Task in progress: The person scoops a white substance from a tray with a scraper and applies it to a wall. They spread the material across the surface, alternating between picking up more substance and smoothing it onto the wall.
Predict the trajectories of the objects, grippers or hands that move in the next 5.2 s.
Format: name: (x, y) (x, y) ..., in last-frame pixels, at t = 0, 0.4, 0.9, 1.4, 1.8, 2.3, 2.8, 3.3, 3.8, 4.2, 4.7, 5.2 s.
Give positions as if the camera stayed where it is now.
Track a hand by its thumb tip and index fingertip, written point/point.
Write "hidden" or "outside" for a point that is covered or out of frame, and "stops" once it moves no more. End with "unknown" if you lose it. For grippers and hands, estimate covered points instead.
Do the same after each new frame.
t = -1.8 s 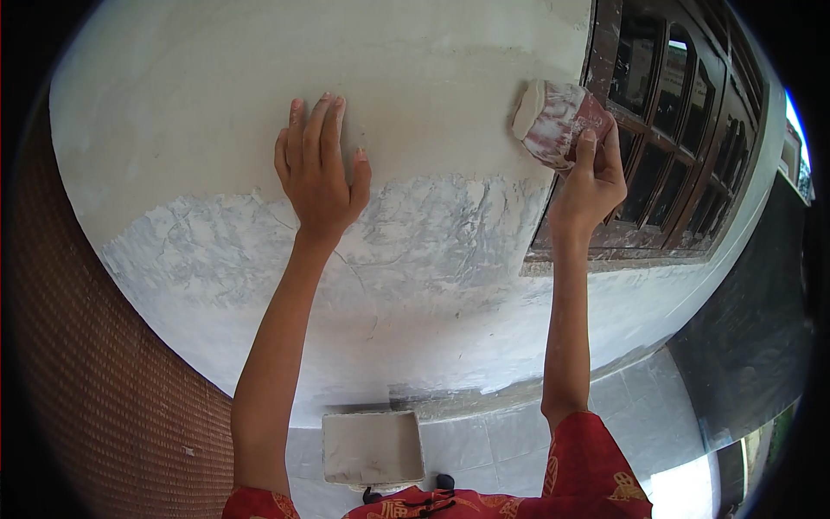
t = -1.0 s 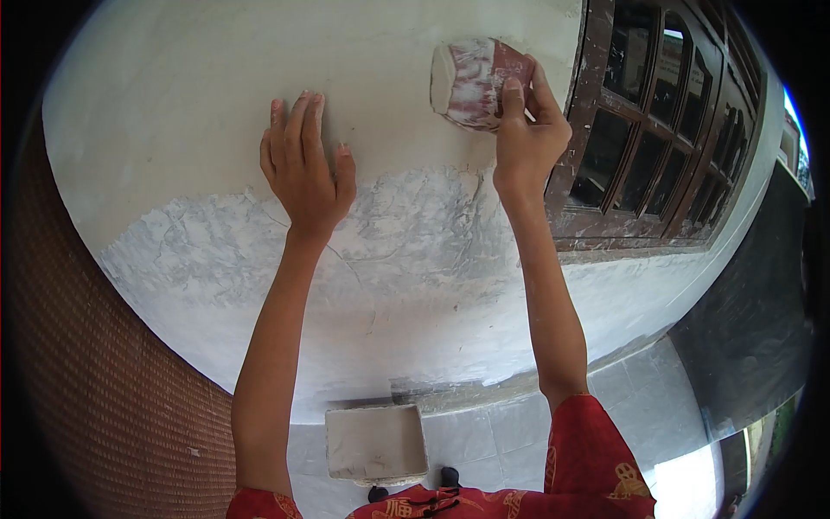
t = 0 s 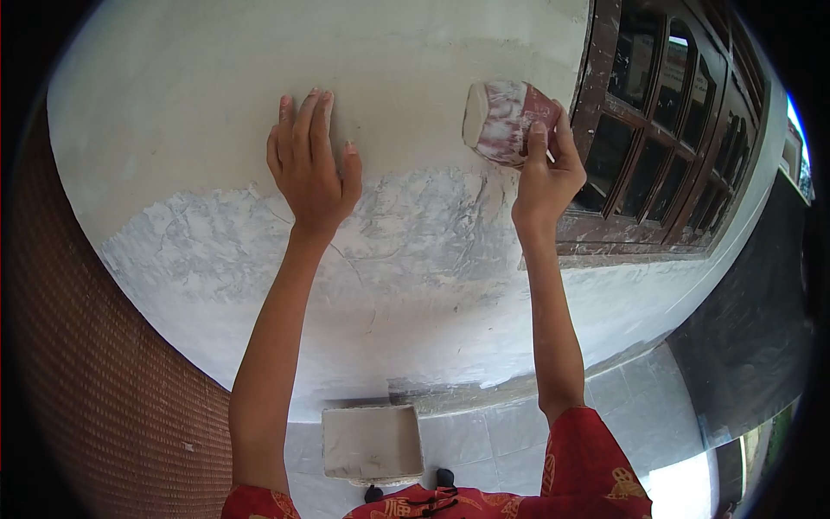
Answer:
red plaster-smeared scraper: (510, 122) (441, 123) (425, 106) (456, 98) (546, 102) (565, 114) (553, 132) (531, 115) (535, 130) (469, 121) (579, 139) (514, 187)
right hand: (530, 124)/(547, 104) (486, 124)/(504, 97) (464, 107)/(483, 81) (495, 103)/(512, 78) (569, 111)/(584, 92) (583, 120)/(597, 105) (571, 136)/(585, 121) (555, 119)/(567, 104) (557, 134)/(570, 116) (510, 123)/(528, 98) (608, 151)/(621, 134) (559, 209)/(578, 174)

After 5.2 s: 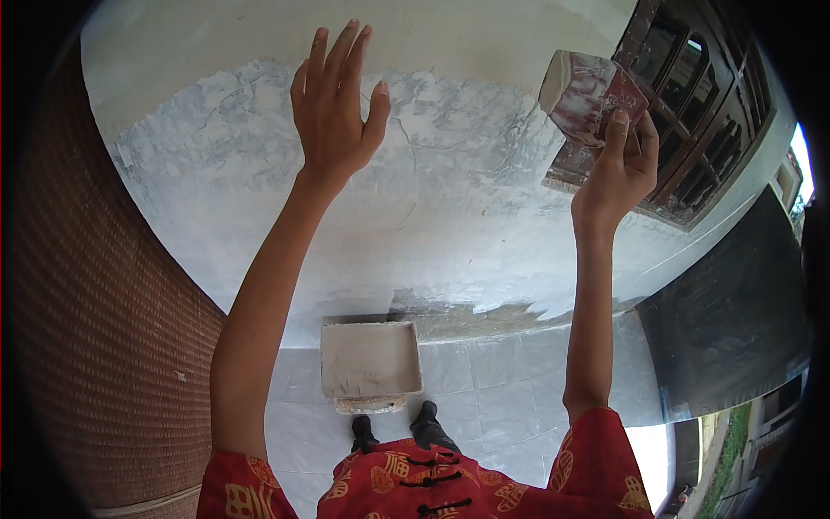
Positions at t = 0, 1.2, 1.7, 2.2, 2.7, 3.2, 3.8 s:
red plaster-smeared scraper: (591, 99) (476, 312) (395, 361) (359, 375) (352, 380) (344, 385) (342, 387)
left hand: (376, 83)/(367, 31) (281, 312)/(260, 272) (310, 377)/(298, 355) (331, 394)/(313, 380) (343, 397)/(318, 381) stops
right hand: (620, 114)/(626, 102) (497, 328)/(506, 306) (403, 363)/(409, 354) (365, 374)/(363, 367) (359, 377)/(355, 374) (352, 384)/(346, 379) (351, 384)/(343, 380)

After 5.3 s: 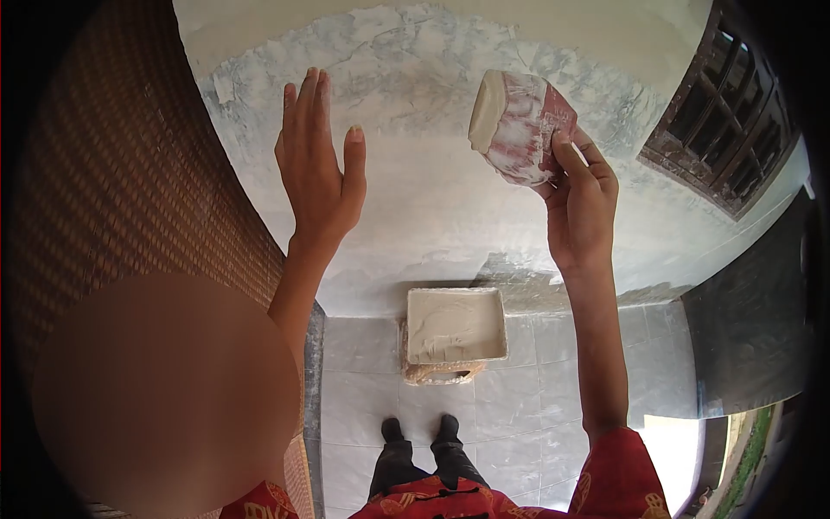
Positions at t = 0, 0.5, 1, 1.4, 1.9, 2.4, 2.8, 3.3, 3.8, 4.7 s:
red plaster-smeared scraper: (521, 127) (674, 31) (613, 6) outside outside (508, 37) outside outside outside outside
left hand: (360, 129)/(328, 77) outside outside outside outside outside outside stops
right hand: (561, 136)/(551, 123) (719, 65)/(700, 46) (644, 19)/(632, 13) (551, 0)/outside (489, 35)/(478, 15) (522, 62)/(511, 41) outside outside outside outside

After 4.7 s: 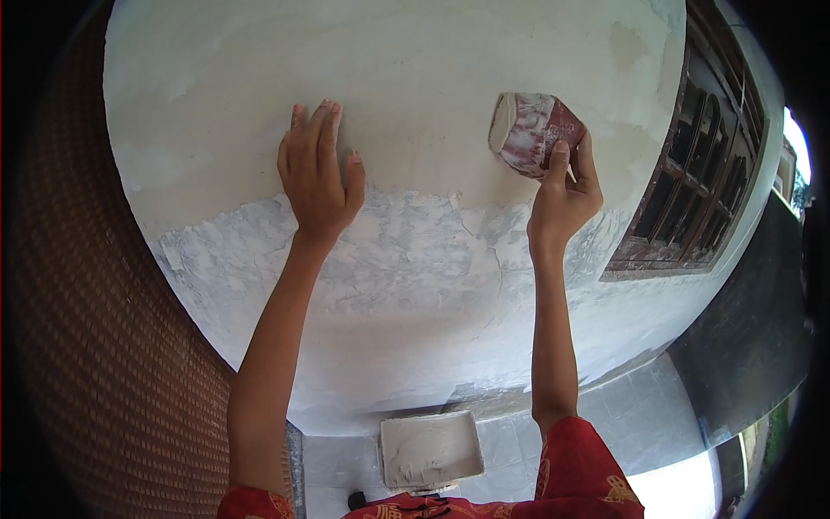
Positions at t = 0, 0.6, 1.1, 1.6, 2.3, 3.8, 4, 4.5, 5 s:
red plaster-smeared scraper: (536, 134) (479, 128) (528, 129) (487, 125) (516, 133) (523, 126) (489, 125) (483, 123) (519, 122)
right hand: (551, 138)/(566, 122) (509, 132)/(525, 111) (548, 134)/(562, 117) (522, 132)/(537, 108) (538, 137)/(550, 120) (543, 129)/(559, 112) (527, 128)/(542, 106) (516, 125)/(532, 104) (542, 125)/(556, 108)

